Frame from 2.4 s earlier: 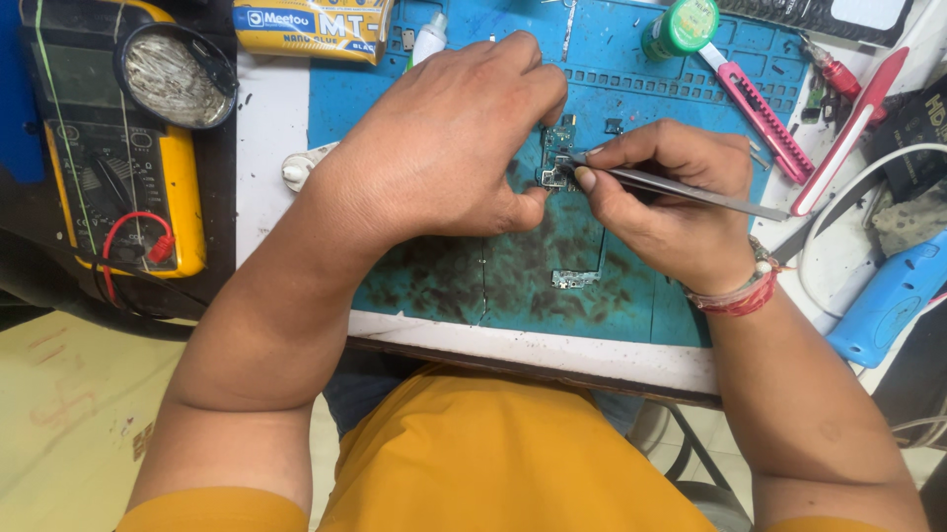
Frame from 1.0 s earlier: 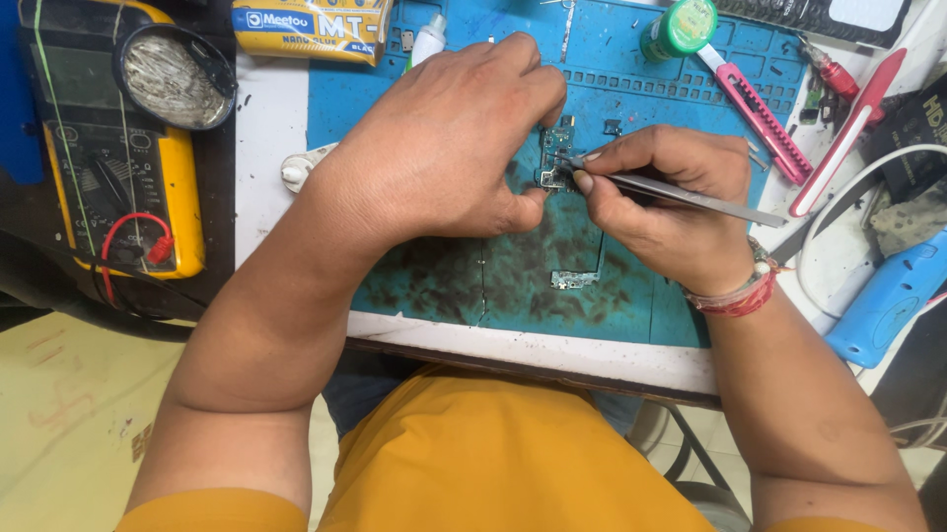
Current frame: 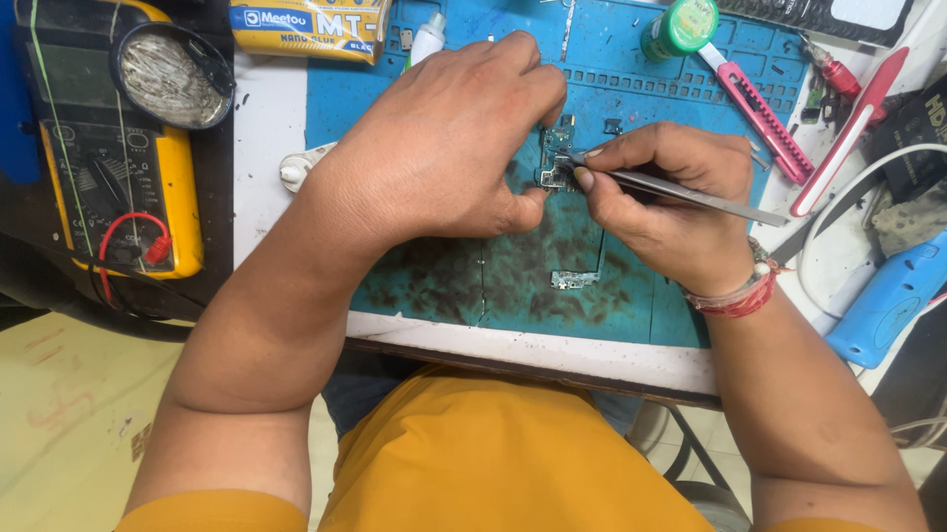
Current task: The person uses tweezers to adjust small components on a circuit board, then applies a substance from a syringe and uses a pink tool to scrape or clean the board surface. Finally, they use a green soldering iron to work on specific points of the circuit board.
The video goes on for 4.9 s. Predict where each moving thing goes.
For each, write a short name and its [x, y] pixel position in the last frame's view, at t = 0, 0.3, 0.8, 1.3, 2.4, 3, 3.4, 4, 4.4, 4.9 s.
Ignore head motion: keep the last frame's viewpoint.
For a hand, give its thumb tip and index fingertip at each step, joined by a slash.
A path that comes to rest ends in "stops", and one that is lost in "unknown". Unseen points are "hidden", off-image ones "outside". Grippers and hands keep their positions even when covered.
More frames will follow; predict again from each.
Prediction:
metal tweezers: [675, 191] [673, 189] [675, 190] [713, 158] [686, 178] [673, 187] stops
left hand: [531, 203]/[535, 116] [529, 203]/[536, 119] [531, 206]/[536, 120] [586, 156]/[578, 100] [532, 200]/[534, 117] [535, 195]/[542, 108] stops
right hand: [587, 174]/[599, 162] [586, 173]/[601, 160] [592, 170]/[606, 161] [635, 140]/[654, 136] [599, 166]/[614, 138] [590, 172]/[600, 162] stops

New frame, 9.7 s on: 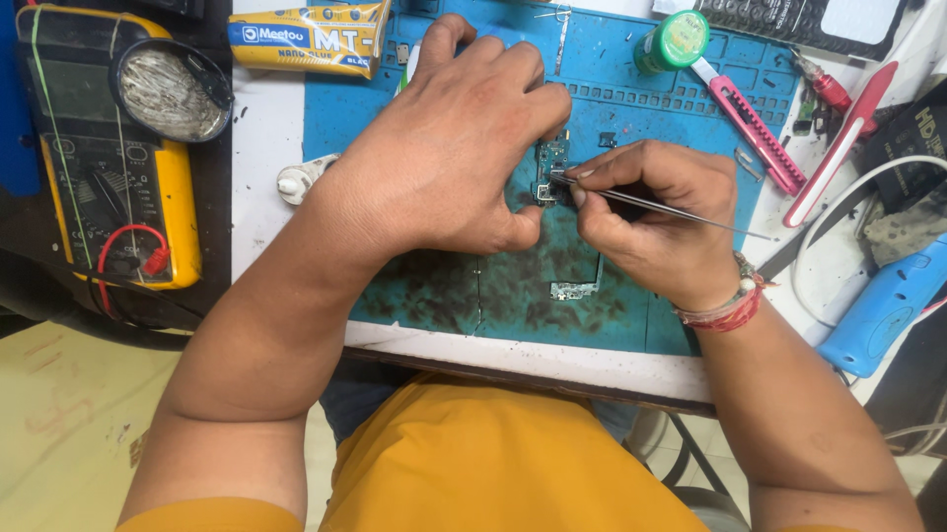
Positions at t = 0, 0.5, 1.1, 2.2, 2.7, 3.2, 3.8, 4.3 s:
metal tweezers: [661, 207] [664, 210] [663, 211] [670, 315] [835, 148] [826, 113] stops
pink utility knife: [752, 129] [752, 129] [752, 129] [752, 129] [752, 129] [725, 133] [634, 245] [755, 258]
small green circuit board: [552, 168] [552, 168] [552, 168] [573, 274] [586, 194] [558, 196] stops
left hand: [533, 219]/[536, 133] [533, 219]/[535, 133] [532, 218]/[535, 133] [557, 323]/[556, 236] [573, 255]/[555, 167] [541, 275]/[524, 221] [539, 283]/[545, 226] [546, 296]/[554, 230]
right hand: [584, 195]/[594, 186] [585, 197]/[596, 188] [585, 199]/[594, 189] [584, 301]/[604, 258] [794, 100]/[878, 34] [704, 135]/[714, 110] [611, 230]/[609, 216] [692, 198]/[714, 175]

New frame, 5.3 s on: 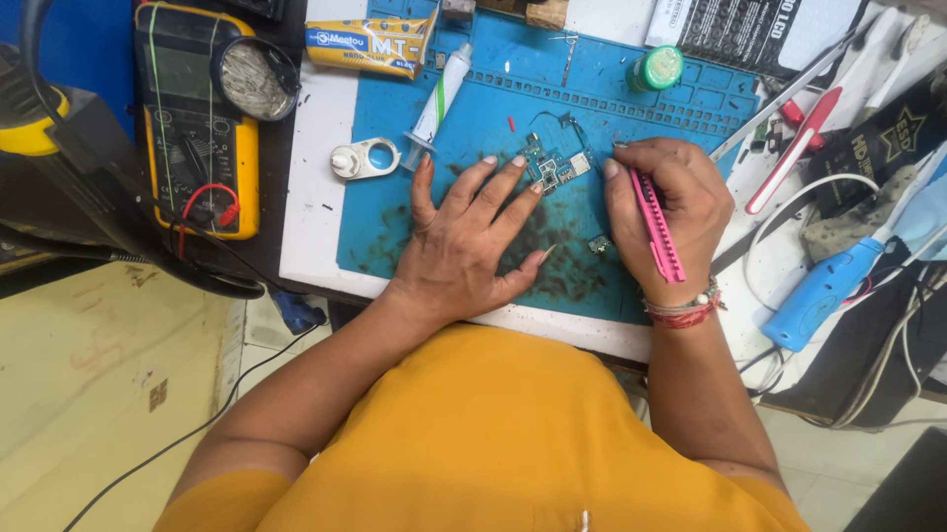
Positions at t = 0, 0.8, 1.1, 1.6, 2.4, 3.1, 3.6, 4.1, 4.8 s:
pink utility knife: [654, 219] [643, 244] [644, 243] [624, 241] [622, 230] stops
right hand: [618, 165]/[624, 163] [619, 179]/[618, 167] [579, 182]/[588, 165] [559, 186]/[564, 174] [560, 190]/[562, 180] stops

